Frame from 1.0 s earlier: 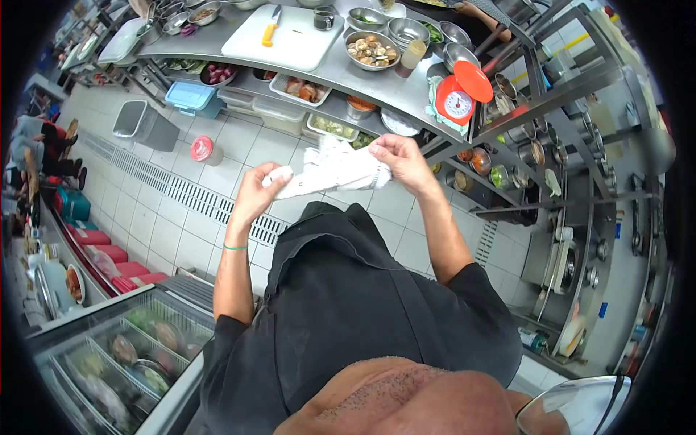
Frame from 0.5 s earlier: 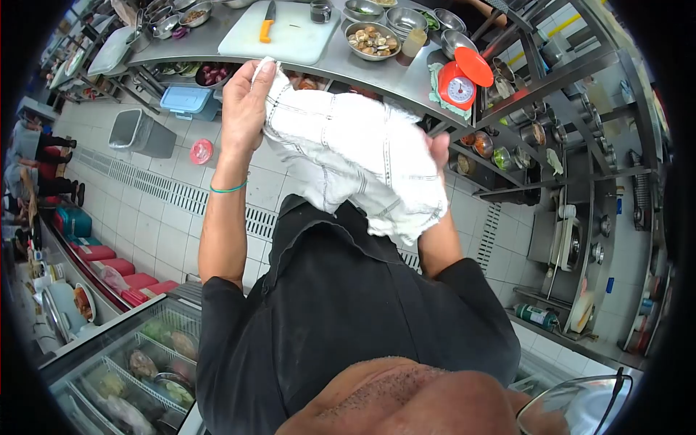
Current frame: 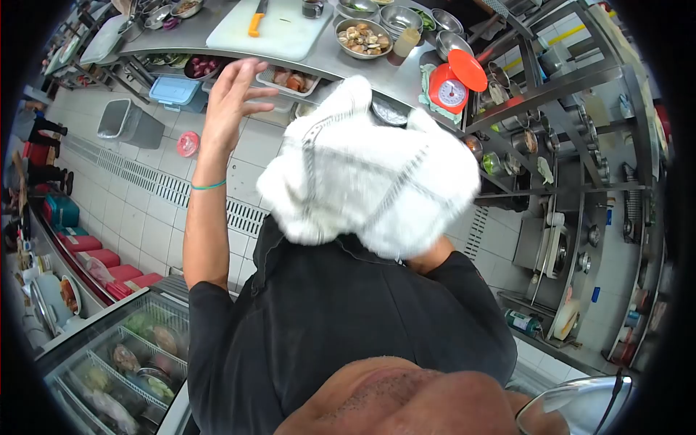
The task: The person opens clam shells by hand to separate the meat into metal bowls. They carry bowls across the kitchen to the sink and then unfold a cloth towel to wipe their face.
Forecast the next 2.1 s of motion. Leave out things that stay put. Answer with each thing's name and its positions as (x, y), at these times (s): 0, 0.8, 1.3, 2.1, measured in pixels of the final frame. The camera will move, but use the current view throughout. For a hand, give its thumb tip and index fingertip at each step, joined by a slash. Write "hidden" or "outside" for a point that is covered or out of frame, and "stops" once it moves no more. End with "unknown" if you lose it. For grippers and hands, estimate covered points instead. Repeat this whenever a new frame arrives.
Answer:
white towel with dark stripes: (368, 174) (433, 227) (385, 254) (352, 279)
left hand: (248, 66)/(257, 68) (229, 215)/(234, 218) (239, 220)/(238, 219) (219, 235)/(226, 233)
right hand: (370, 140)/(356, 130) (351, 154)/(328, 131) (355, 160)/(340, 138) (306, 187)/(298, 171)

